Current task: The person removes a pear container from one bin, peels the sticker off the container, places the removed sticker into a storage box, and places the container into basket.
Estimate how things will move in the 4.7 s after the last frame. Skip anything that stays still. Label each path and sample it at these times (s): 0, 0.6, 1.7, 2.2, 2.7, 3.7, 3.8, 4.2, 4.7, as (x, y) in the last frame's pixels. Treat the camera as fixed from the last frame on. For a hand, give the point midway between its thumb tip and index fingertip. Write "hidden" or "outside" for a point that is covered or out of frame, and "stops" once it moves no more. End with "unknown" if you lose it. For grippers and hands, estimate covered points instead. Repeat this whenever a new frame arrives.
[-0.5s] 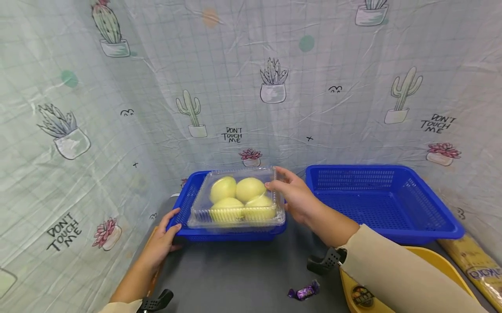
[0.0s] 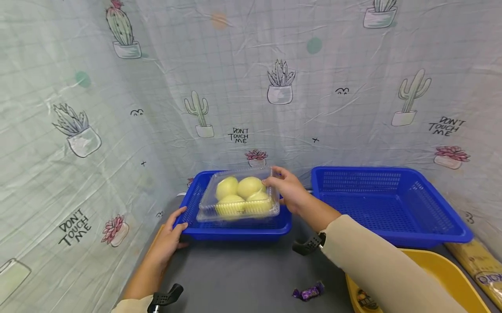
clear plastic container of pears: (239, 196) (235, 194) (225, 196) (226, 197) stops
right hand: (266, 175) (256, 174) (246, 176) (248, 181) (250, 184) (254, 188) (254, 186) (261, 176) (283, 189)

